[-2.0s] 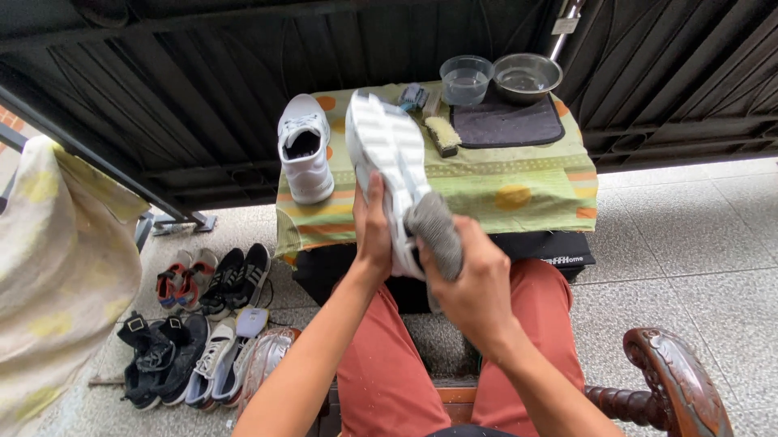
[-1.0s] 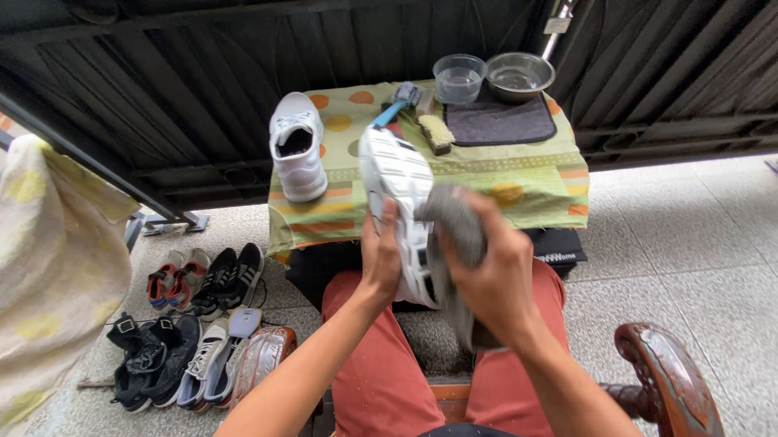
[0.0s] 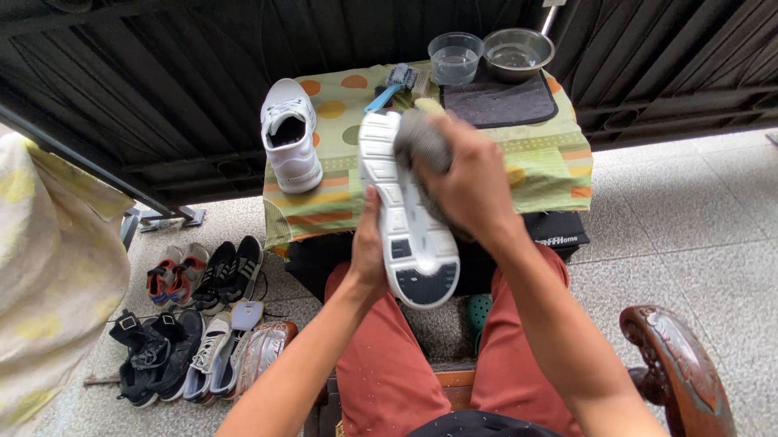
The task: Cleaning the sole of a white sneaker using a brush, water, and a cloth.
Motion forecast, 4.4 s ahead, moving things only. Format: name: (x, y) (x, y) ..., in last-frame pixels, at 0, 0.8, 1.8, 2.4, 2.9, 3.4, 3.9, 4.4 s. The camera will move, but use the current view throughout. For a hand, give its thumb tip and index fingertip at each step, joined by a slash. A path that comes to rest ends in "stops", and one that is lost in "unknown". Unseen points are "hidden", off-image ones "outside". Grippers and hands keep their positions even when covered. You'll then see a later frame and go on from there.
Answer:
white sneaker: (405, 212) (399, 208) (367, 175) (385, 180) (388, 183) (407, 197) (378, 178) (367, 177)
gray cleaning cloth: (423, 152) (421, 152) (431, 260) (449, 209) (450, 227) (448, 186) (443, 233) (463, 267)
left hand: (374, 173)/(420, 179) (372, 179)/(395, 162) (353, 171)/(358, 152) (376, 180)/(375, 155) (386, 179)/(388, 173) (400, 185)/(407, 186) (372, 177)/(374, 159) (361, 169)/(353, 149)
right hand: (411, 156)/(419, 122) (406, 187)/(398, 153) (414, 258)/(414, 236) (409, 182)/(408, 158) (413, 189)/(414, 183) (427, 174)/(425, 166) (422, 232)/(416, 217) (417, 251)/(414, 237)

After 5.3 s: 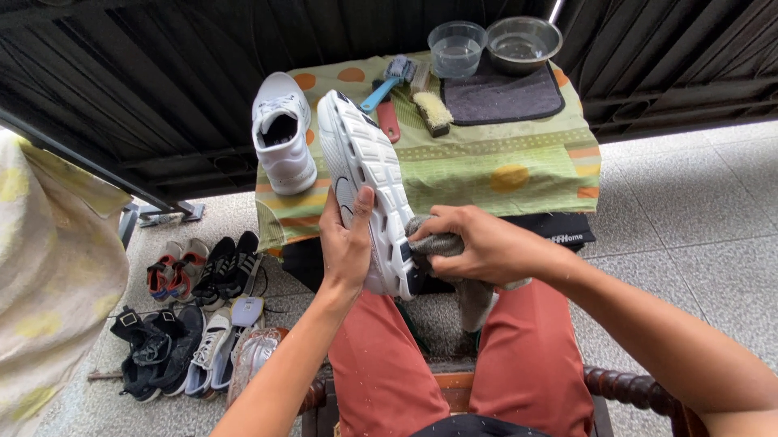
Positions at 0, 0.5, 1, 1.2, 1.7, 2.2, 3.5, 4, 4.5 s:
white sneaker: (367, 192) (347, 156) (373, 184) (363, 181) (351, 186) (331, 178) (404, 219) (396, 222) (408, 222)
gray cleaning cloth: (450, 255) (480, 354) (491, 180) (420, 230) (488, 249) (470, 265) (477, 205) (442, 205) (465, 208)
left hand: (370, 185)/(361, 170) (319, 160)/(336, 135) (343, 205)/(367, 179) (349, 191)/(376, 179) (306, 187)/(359, 165) (289, 181)/(343, 154) (377, 213)/(407, 188) (372, 206)/(400, 182) (403, 219)/(409, 191)
right hand: (434, 259)/(417, 249) (435, 359)/(415, 362) (476, 151)/(494, 113) (404, 251)/(395, 218) (447, 251)/(426, 214) (425, 230)/(410, 206) (466, 153)/(488, 148) (430, 216)/(409, 192) (435, 209)/(435, 175)

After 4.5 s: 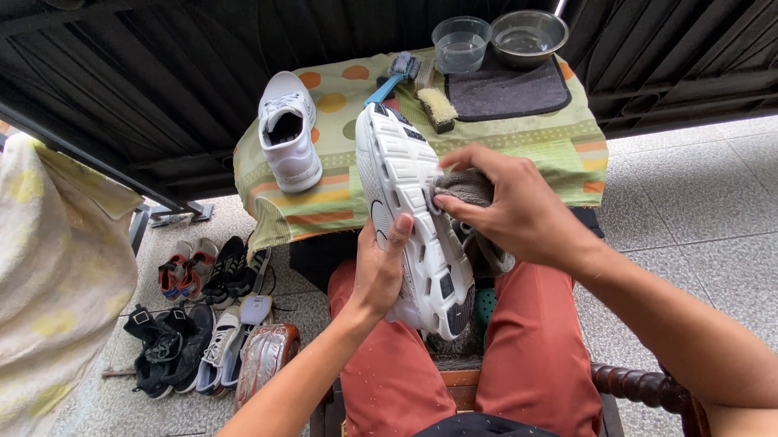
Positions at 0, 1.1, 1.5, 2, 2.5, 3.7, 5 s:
white sneaker: (411, 218) (393, 212) (384, 210) (378, 211) (343, 192) (380, 212) (392, 225)
gray cleaning cloth: (468, 204) (454, 214) (456, 240) (454, 245) (458, 305) hidden (502, 117)
wooden brush with yellow bristles: (436, 108) (436, 108) (436, 108) (436, 108) (436, 108) (436, 108) (529, 5)
left hand: (406, 215)/(412, 188) (400, 222)/(396, 194) (382, 213)/(390, 197) (374, 212)/(370, 181) (325, 192)/(328, 160) (337, 184)/(394, 181) (374, 200)/(410, 187)
right hand: (438, 205)/(438, 171) (422, 204)/(415, 198) (429, 226)/(406, 217) (420, 231)/(393, 217) (411, 252)/(385, 237) unknown

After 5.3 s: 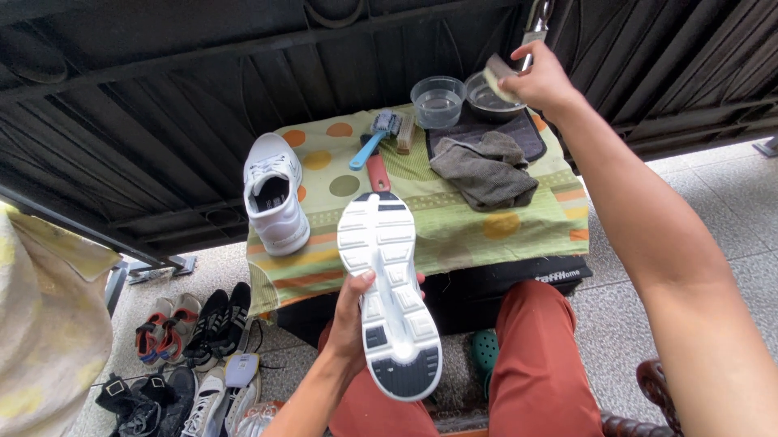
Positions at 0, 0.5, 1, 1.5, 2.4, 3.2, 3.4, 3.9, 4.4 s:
white sneaker: (388, 294) (392, 291) (391, 291) (400, 298) (414, 345) (405, 340) (413, 347) (422, 357) (430, 349)
wooden brush with yellow bristles: (502, 79) (493, 86) (502, 84) (497, 74) (449, 264) (437, 301) (438, 311) (443, 298) (465, 254)
left hand: (372, 274)/(407, 261) (385, 278)/(403, 262) (382, 280)/(400, 264) (393, 286)/(394, 262) (416, 329)/(416, 280) (408, 322)/(408, 272) (417, 331)/(417, 278) (427, 336)/(427, 285) (435, 345)/(428, 281)
right hand: (501, 82)/(514, 59) (501, 95)/(502, 83) (505, 94)/(508, 81) (498, 81)/(514, 80) (438, 283)/(435, 249) (428, 315)/(427, 286) (429, 308)/(428, 279) (431, 302)/(430, 276) (442, 276)/(442, 256)

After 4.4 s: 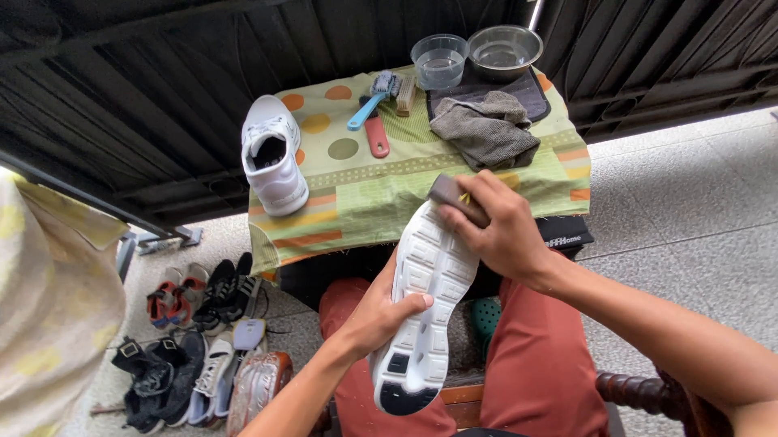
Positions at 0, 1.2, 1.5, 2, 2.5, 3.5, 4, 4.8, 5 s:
white sneaker: (423, 301) (429, 310) (427, 303) (435, 276) (430, 283) (416, 274) (408, 271) (406, 267) (400, 273)
wooden brush with yellow bristles: (458, 202) (449, 225) (452, 215) (481, 177) (474, 184) (463, 211) (461, 208) (466, 198) (453, 213)
left hand: (427, 295)/(423, 237) (438, 305)/(432, 240) (436, 298)/(425, 227) (437, 284)/(427, 214) (436, 293)/(425, 215) (421, 277)/(423, 234) (408, 261)/(411, 223) (405, 249)/(412, 217) (409, 254)/(417, 221)
right hand: (435, 228)/(436, 208) (435, 239)/(441, 213) (438, 225)/(441, 200) (450, 198)/(460, 171) (451, 197)/(460, 177) (444, 205)/(454, 182) (444, 216)/(452, 193) (445, 218)/(452, 192) (439, 221)/(445, 191)

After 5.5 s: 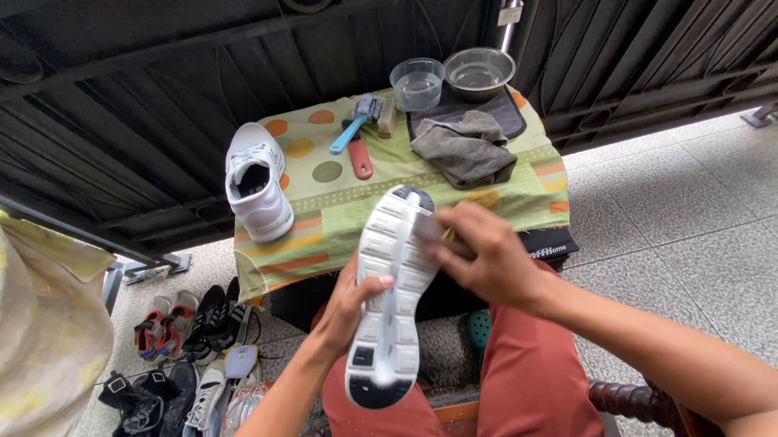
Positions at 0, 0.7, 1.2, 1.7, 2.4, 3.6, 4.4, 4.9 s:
white sneaker: (390, 296) (390, 288) (382, 275) (380, 261) (381, 267) (389, 296) (402, 304) (402, 309)
wooden brush with yellow bristles: (441, 234) (473, 180) (492, 65) (476, 73) (478, 45) (453, 212) (436, 247) (421, 289)
left hand: (391, 278)/(398, 244) (389, 272)/(392, 235) (374, 259)/(380, 229) (374, 256)/(376, 220) (375, 259)/(376, 225) (381, 260)/(385, 221) (387, 266)/(406, 235) (372, 257)/(421, 240)
right hand: (427, 244)/(433, 216) (464, 187)/(466, 173) (487, 73)/(500, 61) (472, 74)/(492, 63) (473, 53)/(487, 54) (435, 234)/(447, 209) (426, 265)/(431, 240) (421, 295)/(418, 266)

